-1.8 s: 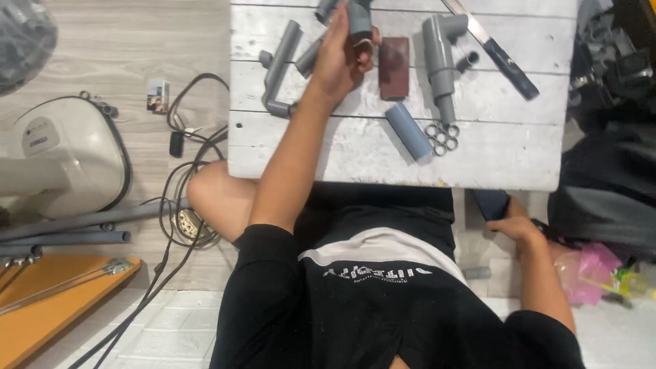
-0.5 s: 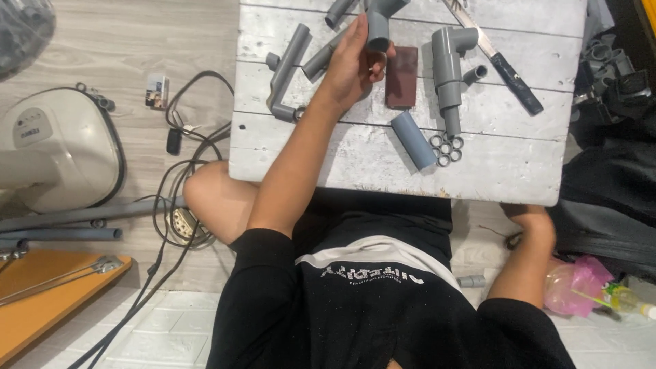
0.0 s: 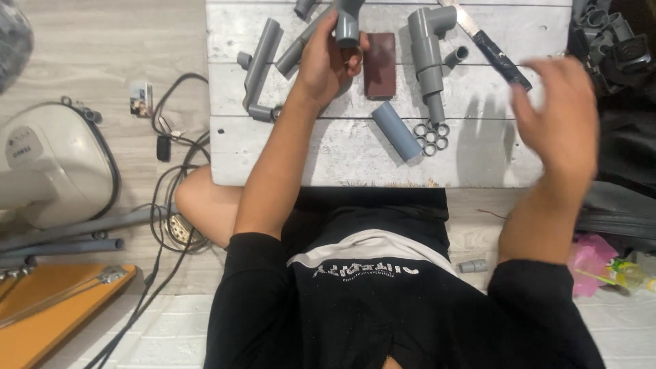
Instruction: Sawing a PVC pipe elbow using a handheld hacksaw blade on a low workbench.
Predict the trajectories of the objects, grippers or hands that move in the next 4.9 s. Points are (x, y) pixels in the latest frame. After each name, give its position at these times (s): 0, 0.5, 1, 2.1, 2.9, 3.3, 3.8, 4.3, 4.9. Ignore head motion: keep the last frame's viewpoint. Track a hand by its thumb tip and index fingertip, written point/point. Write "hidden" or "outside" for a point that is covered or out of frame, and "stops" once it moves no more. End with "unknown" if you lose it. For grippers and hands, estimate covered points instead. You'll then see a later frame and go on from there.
gray PVC pipe elbow: (348, 16) (351, 5) (353, 11) (340, 7) (344, 9) (334, 4) (334, 9) (361, 17) (368, 21)
black-handled hacksaw blade: (482, 39) (478, 30) (375, 16) (375, 27) (377, 29) (376, 27) (377, 26) (371, 27) (370, 30)
left hand: (330, 16)/(356, 28) (330, 12)/(356, 25) (335, 17)/(358, 27) (327, 19)/(354, 5) (333, 24)/(357, 15) (319, 13)/(351, 2) (318, 12)/(350, 2) (342, 25)/(364, 34) (345, 23)/(368, 39)
right hand: (521, 90)/(528, 63) (505, 60)/(514, 43) (425, 34)/(424, 30) (416, 46)/(424, 30) (418, 47)/(423, 34) (417, 47)/(422, 32) (420, 44)/(424, 32) (411, 48)/(417, 35) (411, 50)/(418, 36)

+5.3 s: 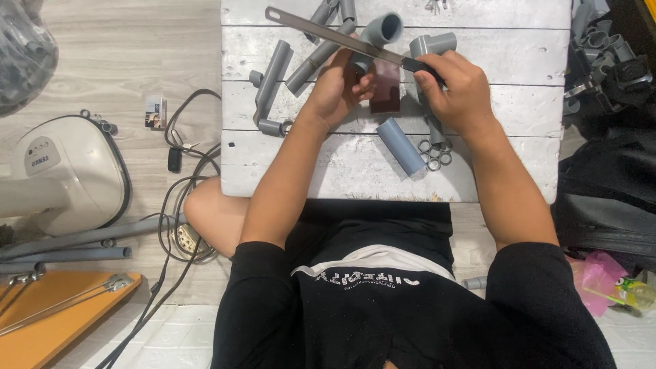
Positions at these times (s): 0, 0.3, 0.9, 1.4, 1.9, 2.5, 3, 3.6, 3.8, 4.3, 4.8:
gray PVC pipe elbow: (373, 43) (324, 21) (378, 46) (376, 47) (370, 42) (351, 28) (329, 20) (352, 24) (362, 15) (369, 32) (347, 45)
black-handled hacksaw blade: (375, 52) (382, 48) (376, 52) (374, 53) (374, 57) (400, 37) (410, 40) outside outside outside outside
left hand: (349, 41)/(371, 50) (305, 26)/(341, 19) (356, 44)/(375, 55) (352, 43)/(369, 52) (346, 41)/(368, 51) (332, 32)/(365, 35) (314, 30)/(339, 38) (336, 9)/(366, 25) outside/(366, 6) (350, 8)/(352, 15) (206, 20)/(197, 24)
right hand: (415, 71)/(419, 60) (422, 68)/(425, 56) (414, 73)/(418, 61) (413, 75)/(416, 63) (415, 75)/(419, 66) (430, 62)/(438, 56) (444, 56)/(450, 30) (518, 9)/outside outside outside (498, 15)/outside

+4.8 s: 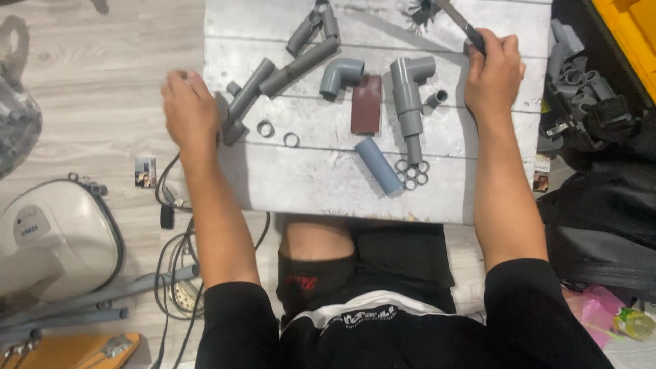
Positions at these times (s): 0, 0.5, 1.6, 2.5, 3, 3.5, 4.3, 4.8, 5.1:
gray PVC pipe elbow: (339, 75) (339, 75) (339, 75) (340, 104) (341, 99) (331, 93) (317, 75) (314, 69) (314, 70)
black-handled hacksaw blade: (458, 19) (454, 18) (467, 74) (443, 86) (435, 112) (436, 134) (384, 125) (381, 119) (375, 123)
left hand: (194, 75)/(186, 77) (205, 98)/(216, 107) (187, 148)/(175, 137) (336, 179)/(338, 169) (338, 163)/(338, 140) (339, 162)/(321, 133) (305, 145)/(292, 106) stops
right hand: (475, 51)/(476, 32) (470, 46)/(468, 23) (469, 84)/(466, 66) (456, 110)/(453, 89) (442, 125)/(439, 107) (428, 135)/(425, 127) (413, 147)/(410, 138) stops

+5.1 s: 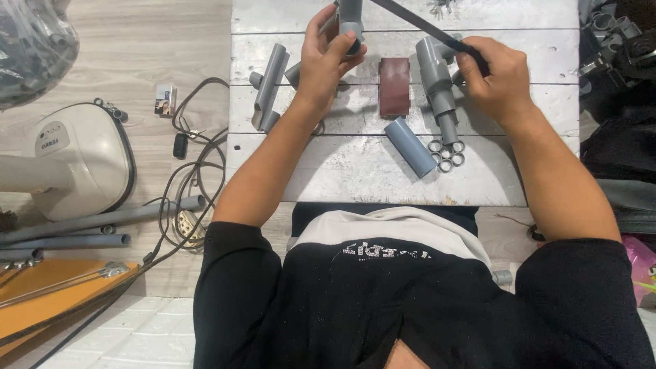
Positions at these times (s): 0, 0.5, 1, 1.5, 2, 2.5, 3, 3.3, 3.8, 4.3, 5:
gray PVC pipe elbow: (351, 19) (357, 20) (353, 22) (366, 28) (368, 25) (373, 33) (362, 23) (388, 33) (371, 26) (395, 41) (375, 29)
black-handled hacksaw blade: (422, 25) (411, 36) (411, 40) (410, 39) (419, 38) (422, 38) (424, 36) (418, 34) stops
left hand: (350, 38)/(335, 8) (362, 41)/(337, 3) (366, 46)/(351, 7) (369, 63)/(363, 6) (383, 58)/(364, 6) (388, 69)/(378, 9) (371, 50)/(372, 14) (394, 65)/(390, 20) (378, 52)/(378, 10) (406, 79)/(403, 32) (389, 58)/(380, 13)
right hand: (461, 56)/(459, 44) (457, 57)/(454, 41) (458, 55)/(456, 38) (458, 59)/(453, 41) (455, 64)/(447, 45) (456, 60)/(458, 47) (454, 56)/(452, 45) (450, 58)/(446, 53) (448, 58)/(445, 48) (442, 65)/(438, 53) (446, 64)/(443, 54)

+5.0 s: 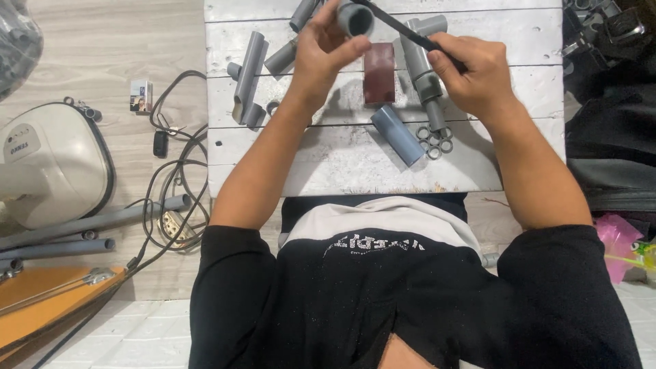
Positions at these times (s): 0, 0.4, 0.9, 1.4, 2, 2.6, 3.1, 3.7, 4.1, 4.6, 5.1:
gray PVC pipe elbow: (355, 15) (354, 15) (372, 25) (376, 49) (378, 28) (380, 23) (375, 25) (361, 20) (365, 25) (380, 34) (352, 20)
black-handled hacksaw blade: (395, 25) (394, 25) (387, 24) (363, 47) (391, 23) (394, 20) (387, 24) stops
left hand: (369, 47)/outside (363, 41)/(357, 1) (386, 66)/(375, 9) (399, 73)/(397, 43) (382, 67)/(377, 11) (383, 60)/(376, 8) (383, 64)/(373, 7) (371, 54)/(364, 6) (381, 64)/(368, 4) (393, 75)/(381, 11) (369, 52)/outside
right hand: (429, 52)/(425, 41) (427, 52)/(424, 43) (424, 55)/(417, 43) (418, 68)/(410, 56) (433, 49)/(427, 40) (430, 52)/(425, 43) (423, 54)/(419, 45) stops

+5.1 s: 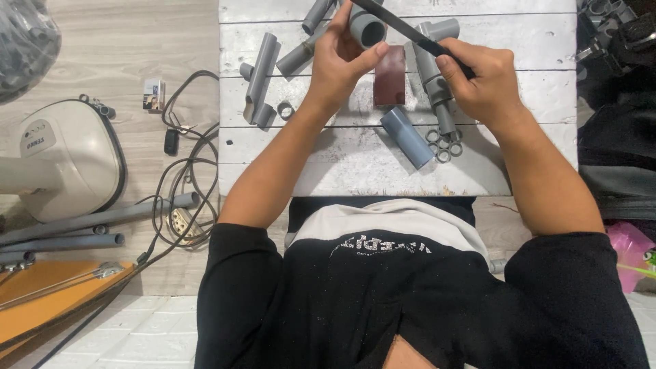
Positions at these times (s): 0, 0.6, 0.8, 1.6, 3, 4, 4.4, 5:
gray PVC pipe elbow: (366, 21) (365, 21) (366, 21) (366, 21) (366, 20) (366, 21) (379, 26) (361, 18)
left hand: (382, 52)/outside (382, 52)/(360, 0) (382, 52)/outside (381, 50)/(362, 0) (383, 48)/(364, 3) (382, 48)/(374, 10) (393, 60)/(376, 7) (378, 44)/outside

